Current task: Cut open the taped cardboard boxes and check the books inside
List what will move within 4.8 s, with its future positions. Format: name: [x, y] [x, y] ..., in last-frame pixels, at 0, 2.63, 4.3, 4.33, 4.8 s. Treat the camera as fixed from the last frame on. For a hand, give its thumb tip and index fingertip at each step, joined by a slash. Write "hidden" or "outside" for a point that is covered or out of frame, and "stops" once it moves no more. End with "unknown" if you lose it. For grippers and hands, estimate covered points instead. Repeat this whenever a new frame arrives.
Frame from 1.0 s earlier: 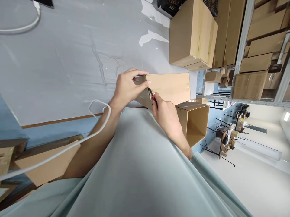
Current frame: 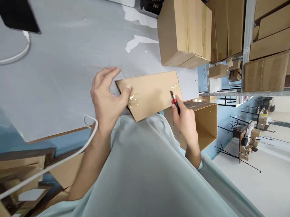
long cardboard box: [150, 95] [147, 94] [139, 80] [136, 80] [136, 77]
red and black utility knife: [175, 104] [169, 92] hidden hidden [174, 92]
left hand: [133, 85]/[125, 69] [172, 91]/[171, 86] [100, 71]/[98, 69] [95, 71]/[95, 68] [140, 86]/[142, 79]
right hand: [174, 106]/[174, 96] [179, 97]/[174, 90] [172, 82]/[174, 81] [171, 82]/[174, 81] [172, 65]/[175, 64]

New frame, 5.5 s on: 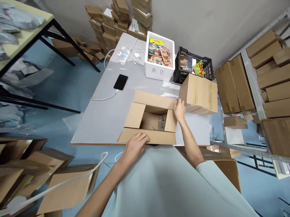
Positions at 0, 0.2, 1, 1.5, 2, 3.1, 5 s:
long cardboard box: [150, 119] [151, 120] [159, 120] [159, 118] [163, 116] [87, 163] [87, 163]
pink and grey book: [162, 122] [162, 122] [168, 122] [157, 120] [155, 111] [136, 83] [143, 89]
left hand: [143, 141]/[148, 144] [146, 142]/[148, 142] [170, 127]/[166, 126] [160, 123]/[154, 122] [152, 109]/[148, 110] [107, 97]/[125, 95] [124, 126]/[133, 108]
right hand: [175, 103]/[176, 100] [162, 117]/[172, 105] [184, 124]/[181, 122] [184, 123]/[180, 123] [182, 122]/[179, 123] [133, 95]/[143, 91] [96, 111]/[122, 96]

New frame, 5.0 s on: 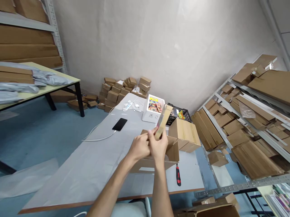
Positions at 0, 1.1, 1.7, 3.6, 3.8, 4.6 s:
pink and grey book: [163, 122] [148, 122] [153, 133] [159, 134] [159, 136] [145, 146]
left hand: [157, 140]/[159, 132] [147, 128]/[147, 128] [137, 130]/[141, 128] [159, 142]/[163, 139] [156, 139]/[158, 136] [147, 132]/[146, 122]
right hand: [149, 130]/[155, 125] [143, 131]/[150, 122] [161, 129]/[159, 128] unknown

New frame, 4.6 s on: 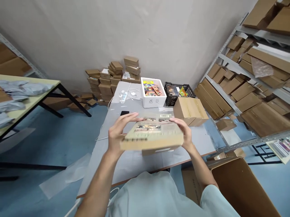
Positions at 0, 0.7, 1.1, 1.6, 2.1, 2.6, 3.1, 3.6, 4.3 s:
long cardboard box: [156, 151] [156, 151] [156, 151] [156, 151] [156, 151] [180, 123] hidden hidden hidden
pink and grey book: [152, 133] [162, 113] [172, 126] [179, 111] [178, 90] stops
left hand: [142, 127]/[139, 116] [170, 105]/[166, 104] [185, 111]/[180, 108] [188, 107]/[183, 109] [176, 97]/[171, 94] [142, 130]/[141, 139] outside unknown
right hand: [173, 129]/[173, 122] [170, 122]/[167, 122] [192, 124]/[188, 118] [197, 108]/[193, 106] [189, 99]/[188, 100] [181, 132]/[177, 134] [159, 164]/[156, 157] outside outside

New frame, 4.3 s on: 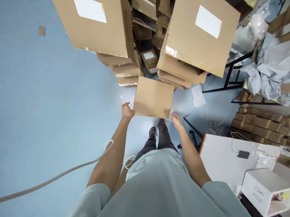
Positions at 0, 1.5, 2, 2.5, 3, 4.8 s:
taped cardboard box with white label: outside outside outside outside outside [222, 200]
right hand: [169, 115]/[170, 111] outside outside outside outside outside

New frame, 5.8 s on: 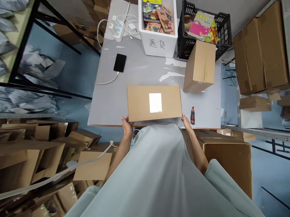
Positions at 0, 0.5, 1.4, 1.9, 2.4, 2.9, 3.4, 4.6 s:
taped cardboard box with white label: [155, 103] [152, 101] [155, 103] [153, 100] [152, 101] [153, 101] [148, 100] [161, 109]
left hand: [120, 115]/[132, 113] [105, 111]/[122, 105] [119, 113]/[132, 111] [121, 108]/[129, 107] unknown
right hand: [183, 112]/[179, 112] [190, 104]/[183, 101] unknown

